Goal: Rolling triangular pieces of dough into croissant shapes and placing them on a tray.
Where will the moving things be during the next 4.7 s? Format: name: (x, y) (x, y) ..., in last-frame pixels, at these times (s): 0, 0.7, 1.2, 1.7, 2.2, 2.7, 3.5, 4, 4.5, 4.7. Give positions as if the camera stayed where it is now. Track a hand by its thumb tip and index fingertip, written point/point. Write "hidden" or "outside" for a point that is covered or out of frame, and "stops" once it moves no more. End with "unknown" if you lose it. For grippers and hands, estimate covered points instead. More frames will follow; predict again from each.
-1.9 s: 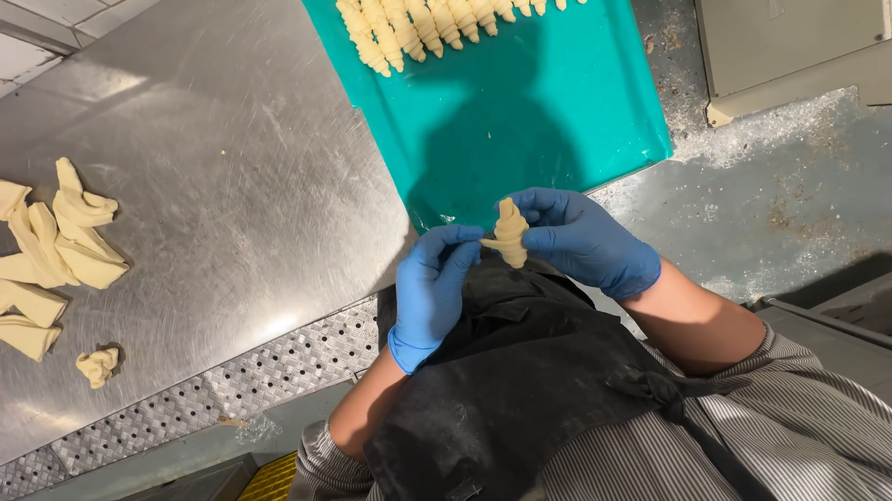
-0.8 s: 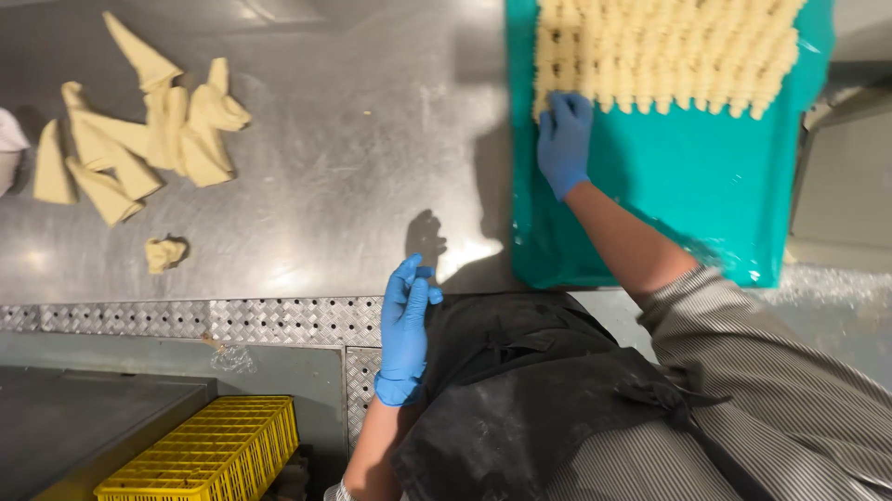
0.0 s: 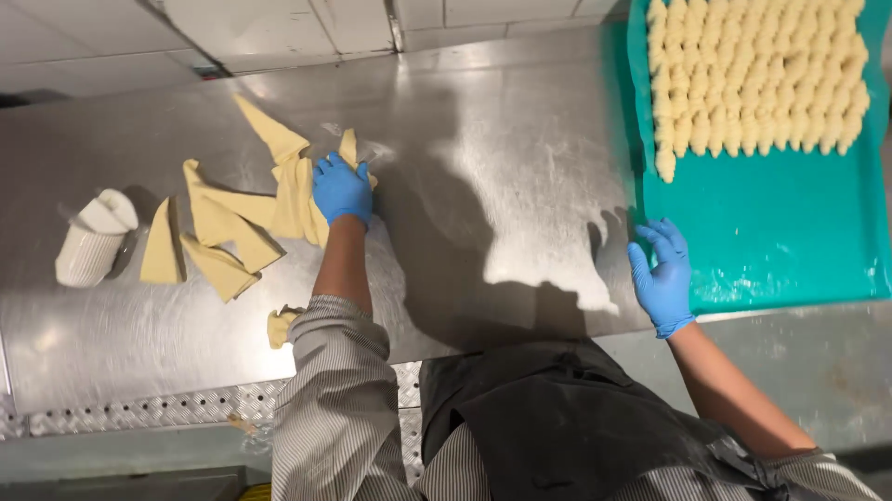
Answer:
piece of croissant dough: (365, 175) (383, 170) (480, 260) (491, 267) (523, 288) (571, 251) (597, 272) (575, 244) (571, 213) (567, 211)
piece of croissant dough: hidden hidden hidden hidden hidden (445, 268) (409, 256) stops
left hand: (364, 160)/(331, 149) (384, 177)/(379, 169) (467, 258)/(464, 228) (469, 263)/(471, 222) (497, 297)/(506, 278) (427, 277)/(408, 257) (587, 304)/(593, 302) (604, 324)/(600, 277) (610, 324)/(598, 270) (611, 322)/(598, 270)
right hand: (630, 247)/(639, 230) (593, 269)/(600, 249) (538, 264)/(523, 248) (538, 288)/(534, 261) (529, 306)/(530, 270) (602, 245)/(590, 249) (604, 251)/(588, 255) (575, 254)/(572, 250) (567, 177)/(567, 174) (558, 154)/(558, 150)

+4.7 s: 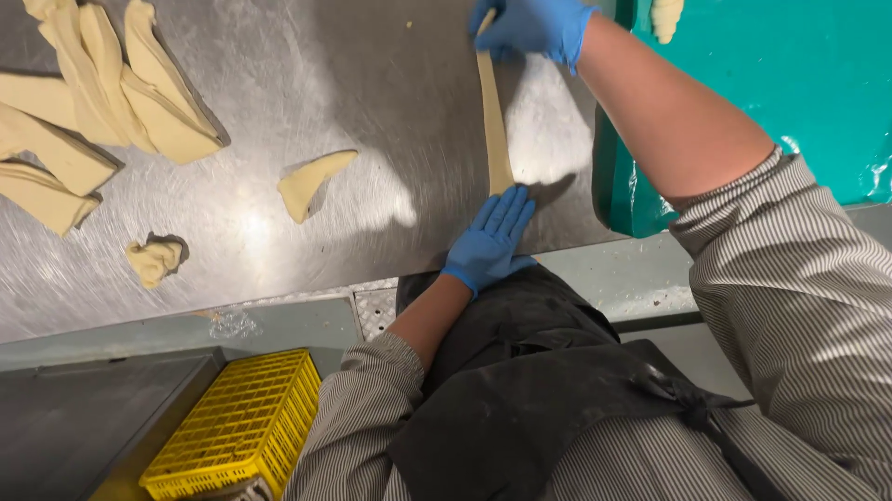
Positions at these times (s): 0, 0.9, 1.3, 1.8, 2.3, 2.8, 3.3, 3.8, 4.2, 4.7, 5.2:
piece of croissant dough: (493, 122) (491, 164) (490, 150) (478, 139) (482, 151) (468, 177) (521, 311) (557, 371) (583, 384) (575, 372) (600, 364)
left hand: (536, 260)/(526, 200) (487, 232)/(488, 221) (498, 253)/(497, 213) (487, 227)/(485, 190) (475, 215)/(465, 173) (446, 244)/(424, 209) (474, 285)/(480, 261) (502, 329)/(506, 299) (506, 333)/(511, 308) (514, 324)/(519, 297) (513, 316)/(514, 300)
right hand: (478, 39)/(480, 30) (520, 238)/(511, 225) (506, 250)/(504, 212) (497, 227)/(493, 187) (496, 229)/(492, 187) (477, 196)/(467, 168) (546, 247)/(517, 230) (568, 305)/(534, 269) (583, 318)/(548, 282) (575, 318)/(540, 279) (589, 307)/(552, 261)

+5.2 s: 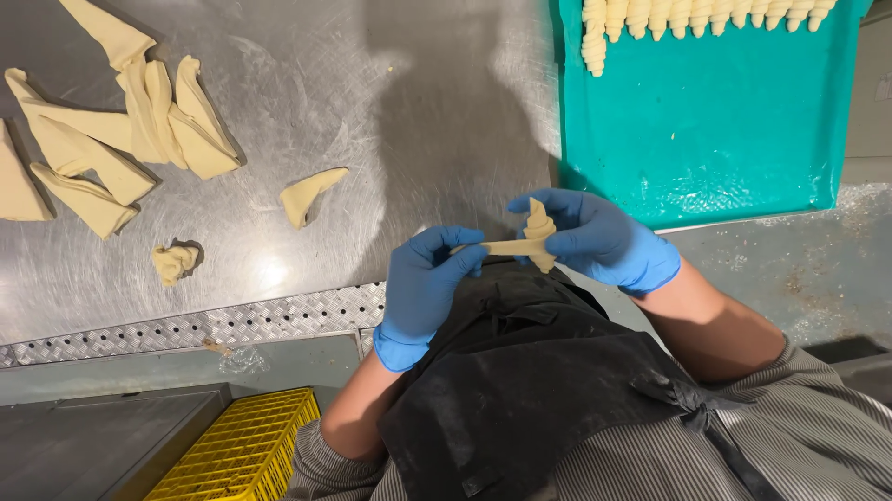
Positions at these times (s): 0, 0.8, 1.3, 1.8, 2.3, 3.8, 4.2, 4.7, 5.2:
piece of croissant dough: (537, 238) (521, 232) (514, 253) (598, 101) (619, 43) (602, 59) stops
piece of croissant dough: (305, 193) (305, 193) (305, 193) (305, 193) (305, 193) (471, 227) (455, 217) (463, 227) (478, 211)
left hand: (479, 249)/(481, 239) (495, 247)/(497, 234) (493, 244)/(488, 214) (444, 233)/(429, 189) (347, 222)/(334, 206) (469, 279)/(475, 250) (456, 261)/(433, 211) (462, 260)/(450, 228) (361, 252)/(365, 242)
right hand: (550, 243)/(517, 210) (541, 239)/(511, 209) (542, 247)/(507, 225) (620, 92)/(610, 73) (616, 60)/(628, 27) (489, 191)/(486, 165) (471, 265)/(469, 228) (482, 237)/(466, 232) (506, 211)/(496, 193)

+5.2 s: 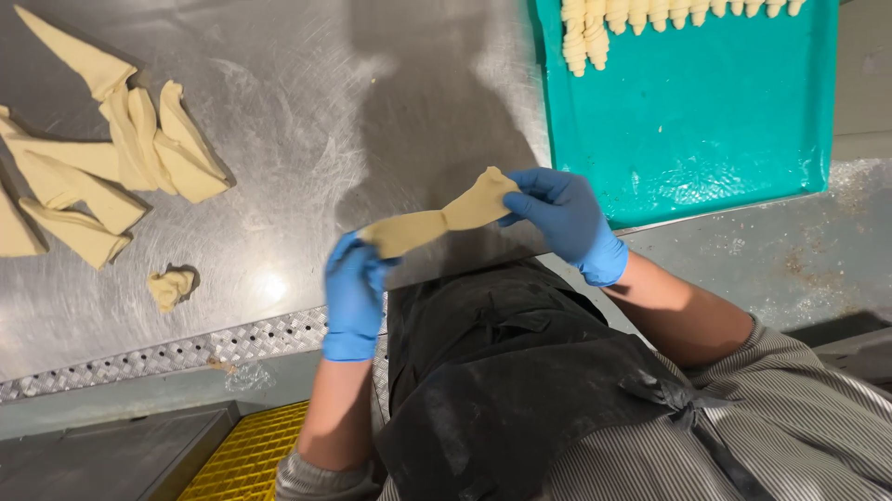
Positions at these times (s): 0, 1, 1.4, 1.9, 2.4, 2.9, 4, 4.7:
piece of croissant dough: (481, 202) (497, 161) (498, 172) (471, 168) (461, 136) (461, 146) (462, 156) (465, 154)
triangular piece of dough: (401, 232) (355, 190) (366, 195) (319, 193) stops
left hand: (369, 253)/(372, 243) (441, 217)/(423, 191) (348, 210)/(345, 198) (503, 250)/(495, 201) (511, 242)/(495, 184) (482, 230)/(482, 192) (461, 217)/(463, 199) (458, 217)/(468, 199)
right hand: (510, 198)/(498, 181) (498, 153)/(485, 151) (498, 171)/(490, 165) (465, 171)/(465, 168) (452, 96)/(447, 98) (459, 107)/(459, 96) (494, 207)/(480, 196) (494, 209)/(480, 202)

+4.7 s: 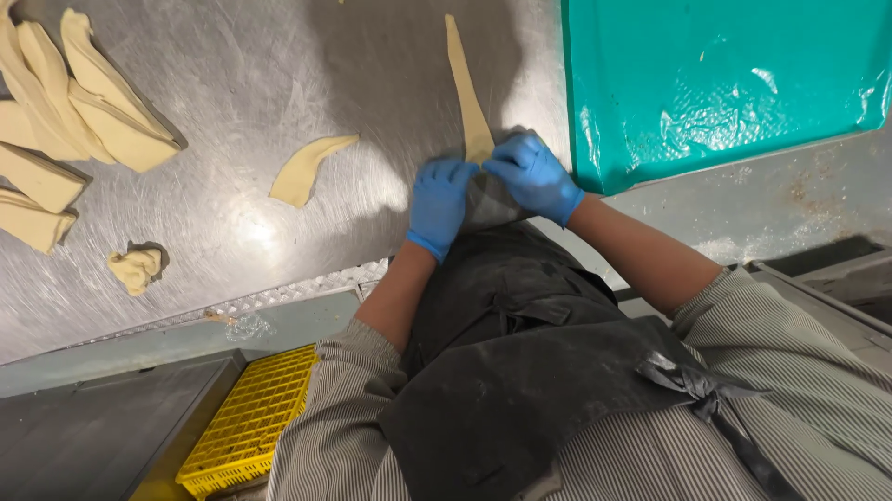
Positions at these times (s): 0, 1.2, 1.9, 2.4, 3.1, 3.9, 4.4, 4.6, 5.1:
piece of croissant dough: (471, 111) (461, 89) (439, 220) (448, 282) (461, 307) (440, 292) (441, 285) (435, 273) (565, 177)
left hand: (460, 184)/(473, 165) (421, 201)/(403, 163) (412, 248)/(419, 224) (364, 310)/(374, 289) (383, 314)/(387, 294) (399, 300)/(400, 278) (388, 289)/(393, 272) (391, 284)/(398, 265) (478, 239)/(465, 207)
right hand: (504, 178)/(488, 170) (473, 162)/(462, 119) (465, 211)/(441, 190) (469, 277)/(440, 241) (483, 313)/(454, 263) (461, 297)/(435, 249) (453, 297)/(423, 245) (454, 284)/(429, 236) (574, 204)/(545, 174)

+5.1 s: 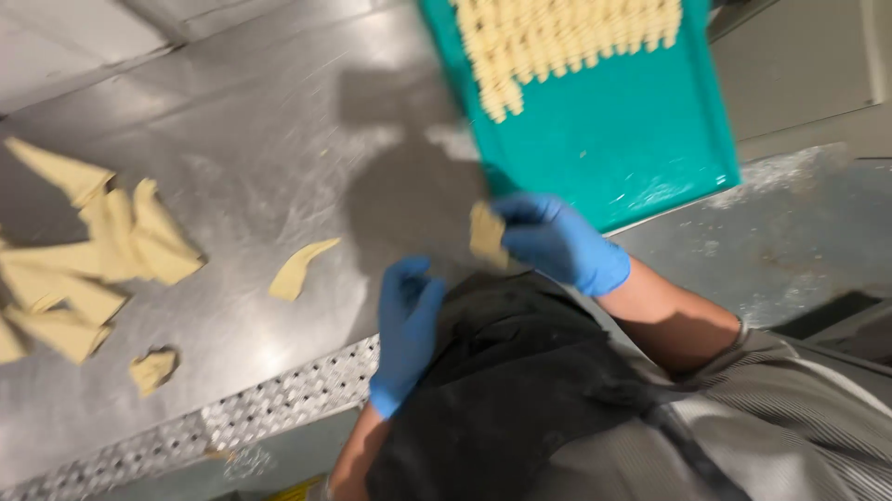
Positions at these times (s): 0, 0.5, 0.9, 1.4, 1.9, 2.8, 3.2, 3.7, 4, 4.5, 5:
piece of croissant dough: (488, 234) (545, 91) (526, 72) (513, 90) (513, 90) hidden hidden hidden hidden hidden hidden
triangular piece of dough: (295, 267) (295, 267) (295, 267) (290, 267) (351, 266) (363, 195) (358, 192) (369, 211) stops
left hand: (439, 291)/(426, 268) (434, 303)/(433, 282) (357, 292)/(338, 279) (293, 294)/(274, 282) (381, 293)/(383, 279) (435, 299)/(423, 251) (437, 298)/(422, 250) (411, 285)/(407, 266) (407, 277)/(404, 269) (407, 278)/(405, 262) (412, 290)/(409, 258)
right hand: (500, 253)/(476, 234) (548, 96)/(548, 80) (512, 124)/(527, 82) (518, 168)/(521, 146) (385, 250)/(380, 253) (381, 197)/(378, 192) (365, 163)/(369, 161) (428, 279)/(421, 260) (430, 266)/(411, 259) (434, 269)/(419, 258) (424, 285)/(409, 252)

